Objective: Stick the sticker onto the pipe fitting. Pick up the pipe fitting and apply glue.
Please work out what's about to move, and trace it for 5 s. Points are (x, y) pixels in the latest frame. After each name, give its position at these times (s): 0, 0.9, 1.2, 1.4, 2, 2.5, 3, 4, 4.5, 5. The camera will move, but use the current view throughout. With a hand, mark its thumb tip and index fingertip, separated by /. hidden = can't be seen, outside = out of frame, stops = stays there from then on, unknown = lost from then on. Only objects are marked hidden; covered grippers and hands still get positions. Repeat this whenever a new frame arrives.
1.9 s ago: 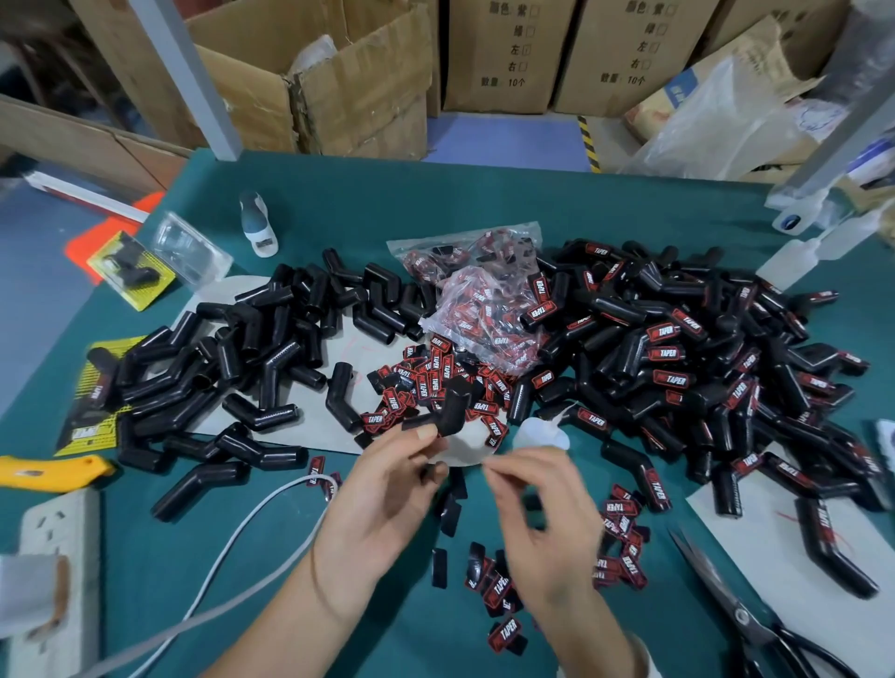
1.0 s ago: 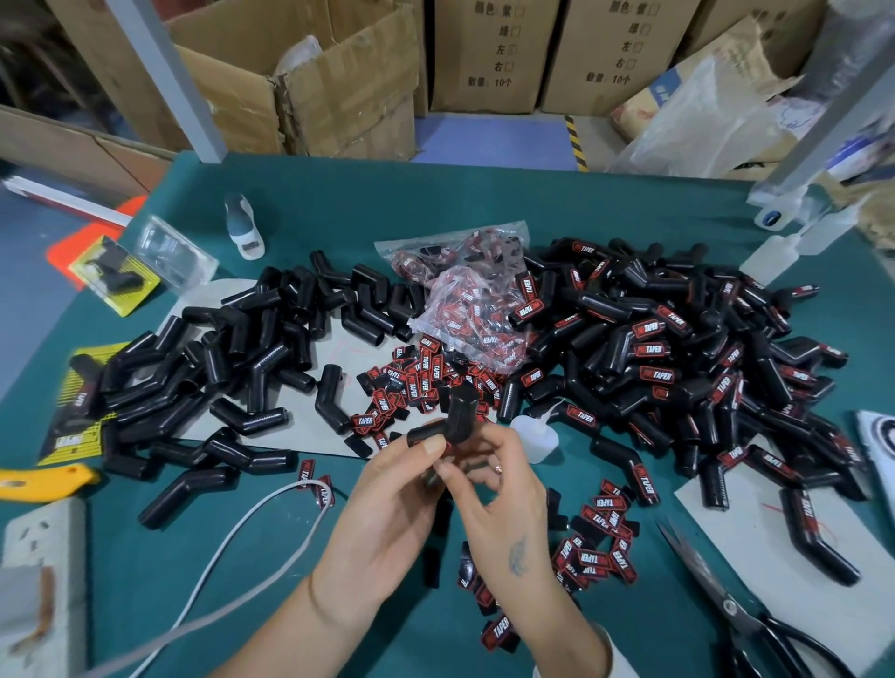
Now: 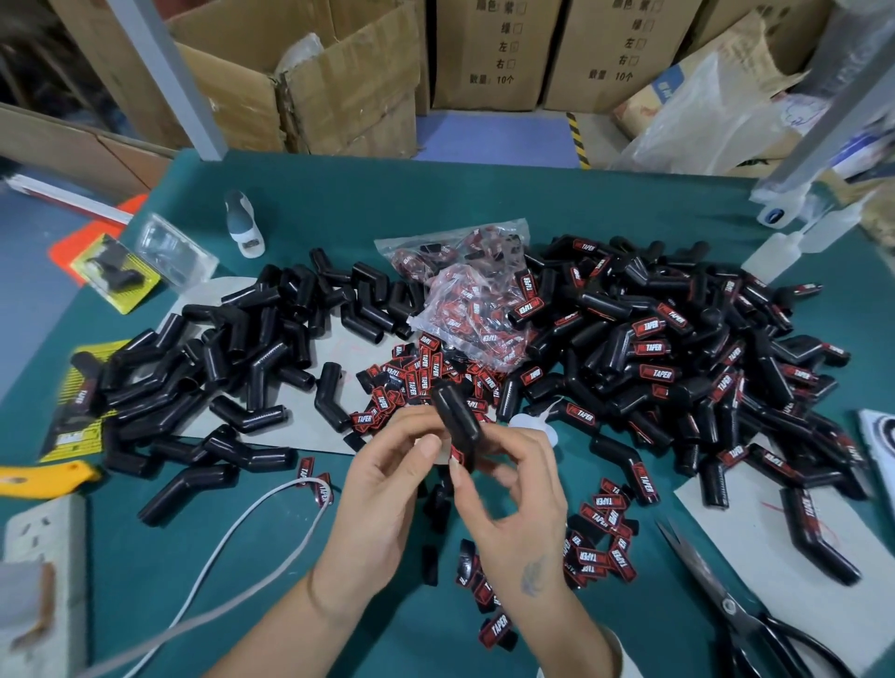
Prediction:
black angled pipe fitting with red sticker: (459, 422) (442, 420) (428, 425) (421, 426) (433, 432) (430, 422) (431, 417) stops
white plastic glue bottle: (534, 429) (534, 429) (534, 429) (534, 429) (536, 425) (588, 425) (596, 436) (568, 449) stops
left hand: (434, 430)/(450, 416) (438, 433)/(399, 358) (423, 425)/(411, 375) (421, 427)/(405, 365) (420, 433)/(398, 354) (421, 419)/(437, 380) stops
right hand: (457, 462)/(481, 422) (456, 462)/(477, 434) (513, 456)/(514, 456) (559, 432)/(594, 403) (531, 432)/(536, 417) (585, 438)/(593, 414) (597, 433)/(589, 411) (559, 453)/(565, 421) stops

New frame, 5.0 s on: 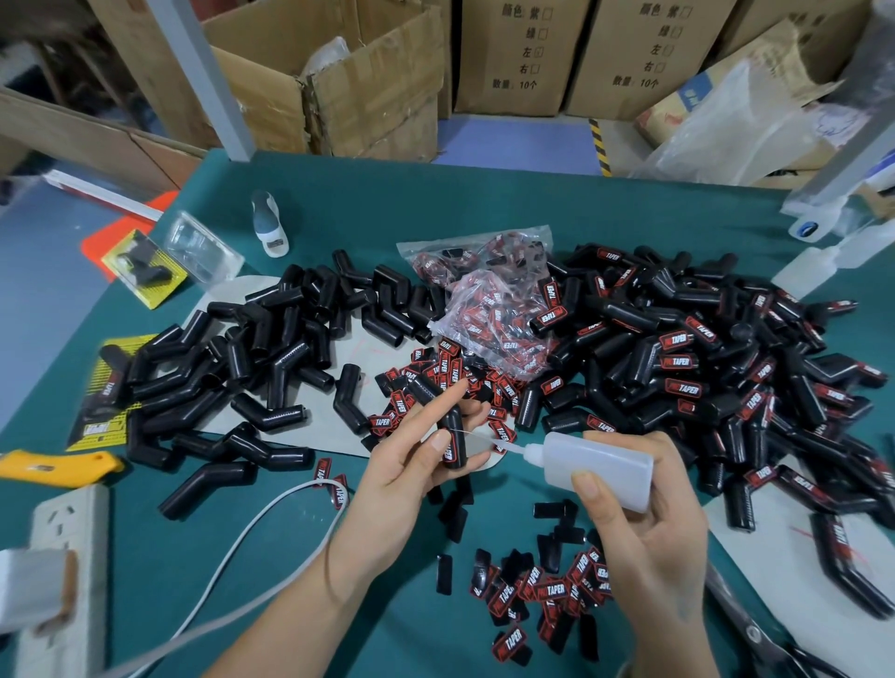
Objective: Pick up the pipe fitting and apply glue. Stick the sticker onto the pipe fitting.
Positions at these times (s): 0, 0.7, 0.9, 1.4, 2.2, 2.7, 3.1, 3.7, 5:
black angled pipe fitting with red sticker: (450, 421) (446, 417) (446, 419) (450, 421) (449, 421) (452, 425) (459, 421) (457, 426) (461, 455)
white plastic glue bottle: (594, 468) (620, 447) (573, 450) (563, 464) stops
left hand: (442, 431)/(460, 387) (437, 423)/(447, 376) (440, 424)/(437, 366) (453, 436)/(419, 358) (459, 436)/(430, 365) (458, 440)/(433, 369) (456, 431)/(429, 367) (456, 436)/(452, 394) (468, 446)/(473, 434)
right hand: (580, 473)/(591, 441) (603, 446)/(622, 426) (558, 456)/(568, 424) (538, 485)/(562, 421) (517, 497)/(500, 482) (488, 476)/(481, 451) (481, 474)/(481, 435) (485, 473)/(482, 428) (483, 472)/(489, 444)

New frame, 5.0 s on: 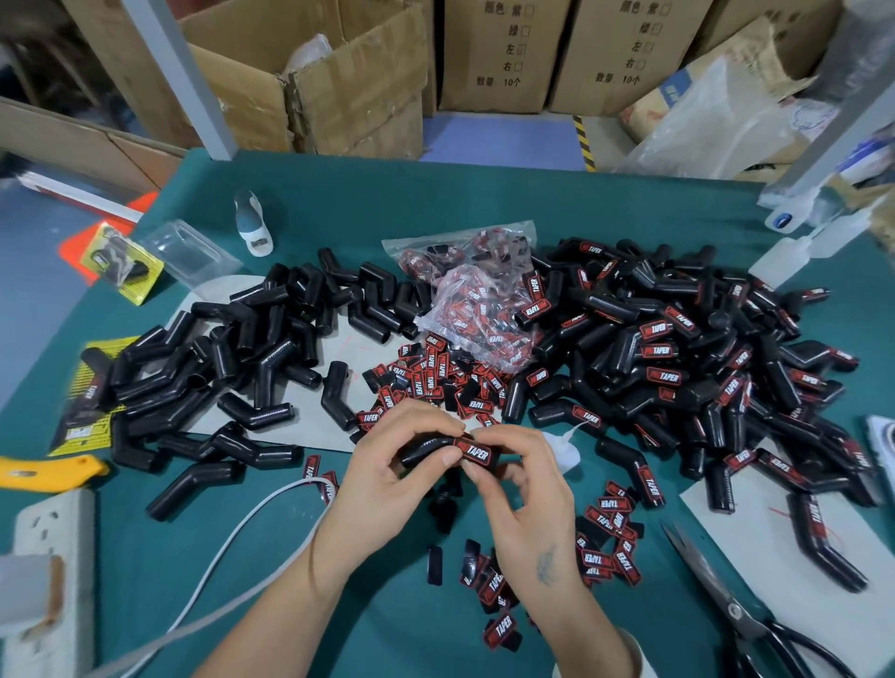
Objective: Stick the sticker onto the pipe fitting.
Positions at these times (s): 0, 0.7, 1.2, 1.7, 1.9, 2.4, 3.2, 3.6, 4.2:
black angled pipe fitting with red sticker: (447, 446) (452, 446) (454, 450) (457, 454) (457, 456) (457, 456) (457, 456) (457, 457) (462, 463)
left hand: (455, 437)/(459, 425) (444, 443)/(452, 434) (446, 449)/(451, 443) (449, 457)/(454, 450) (450, 459)/(452, 451) (451, 460)/(451, 453) (448, 463)/(450, 452) (449, 465)/(450, 455) (454, 471)/(459, 446)
right hand: (470, 463)/(475, 435) (475, 469)/(445, 442) (480, 466)/(450, 433) (484, 470)/(452, 440) (484, 469)/(452, 442) (483, 469)/(453, 442) (481, 470)/(451, 445) stops

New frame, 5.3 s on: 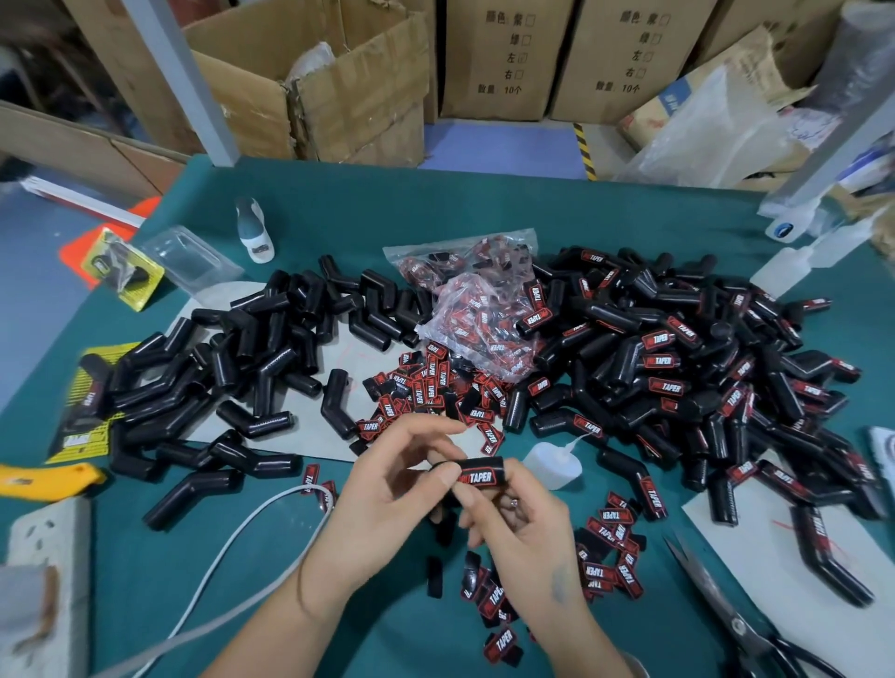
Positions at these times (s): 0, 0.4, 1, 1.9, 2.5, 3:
left hand: (451, 465)/(459, 430) (450, 458)/(463, 440) (443, 458)/(447, 426) (441, 460)/(445, 431) (425, 456)/(453, 435) (442, 454)/(452, 415)
right hand: (459, 489)/(457, 488) (470, 474)/(457, 488) (461, 480)/(449, 470) (482, 479)/(450, 455) (477, 479)/(451, 457) (501, 478)/(478, 486)

